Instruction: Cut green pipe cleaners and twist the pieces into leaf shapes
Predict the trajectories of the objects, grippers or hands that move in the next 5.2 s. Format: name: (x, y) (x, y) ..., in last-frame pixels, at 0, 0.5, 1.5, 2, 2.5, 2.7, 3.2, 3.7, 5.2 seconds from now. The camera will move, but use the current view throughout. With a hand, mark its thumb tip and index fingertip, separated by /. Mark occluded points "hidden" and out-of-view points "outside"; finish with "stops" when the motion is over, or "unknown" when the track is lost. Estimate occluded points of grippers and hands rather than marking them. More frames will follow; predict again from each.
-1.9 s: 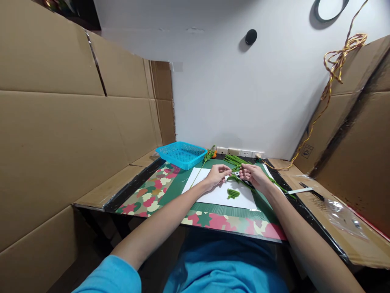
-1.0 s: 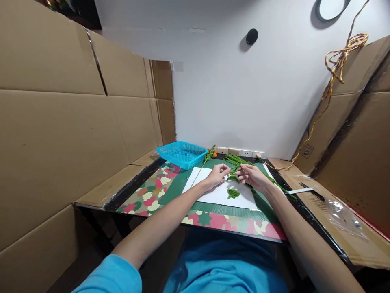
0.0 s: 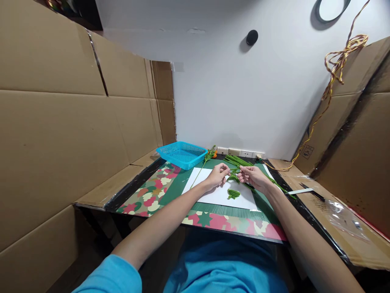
green pipe cleaner: (235, 170) (236, 170) (236, 171) (236, 171) (238, 170) (238, 170) (237, 171) (237, 170) (227, 170)
left hand: (233, 168)/(228, 170) (235, 171)/(231, 173) (235, 173)/(234, 175) (236, 171)/(232, 178) (237, 174)/(234, 175) (236, 173)/(234, 176) (236, 171)/(233, 176) (234, 169)/(232, 175) (223, 162)/(222, 170)
right hand: (238, 166)/(240, 173) (239, 165)/(241, 171) (239, 165)/(241, 172) (239, 165)/(242, 172) (240, 164)/(243, 171) (240, 163)/(243, 171) (240, 163)/(244, 171) (239, 164)/(243, 171) (239, 178)/(242, 170)

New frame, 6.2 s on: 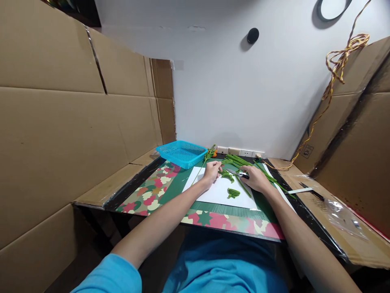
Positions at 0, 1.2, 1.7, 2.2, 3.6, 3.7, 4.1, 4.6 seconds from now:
green pipe cleaner: (227, 167) (225, 164) (225, 161) (220, 156) stops
black-handled scissors: (241, 173) (242, 175) (249, 167) (246, 161) stops
right hand: (242, 177)/(240, 170) (246, 180)/(246, 175) (249, 171)/(250, 166) (249, 171)/(247, 160) (252, 168)/(249, 157) stops

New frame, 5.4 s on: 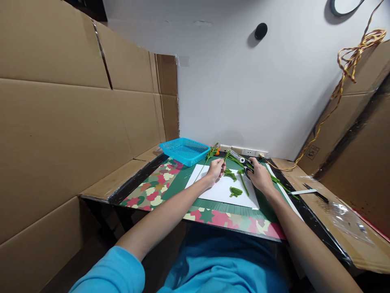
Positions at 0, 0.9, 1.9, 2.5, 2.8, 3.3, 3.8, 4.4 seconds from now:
green pipe cleaner: (227, 156) (225, 156) (221, 153) (221, 148) (224, 153) (229, 155) (230, 156) (231, 158)
black-handled scissors: (244, 162) (244, 163) (248, 156) (237, 166) (239, 164) stops
left hand: (226, 158)/(224, 164) (222, 157)/(221, 163) (219, 155)/(217, 160) (219, 148)/(216, 155) (223, 151)/(219, 158) (228, 156)/(223, 162) stops
right hand: (251, 171)/(248, 159) (250, 172)/(248, 162) (247, 164)/(248, 156) (247, 166)/(230, 174) (250, 162)/(231, 169) (250, 161)/(231, 167) (250, 161)/(230, 167) (249, 162)/(233, 169)

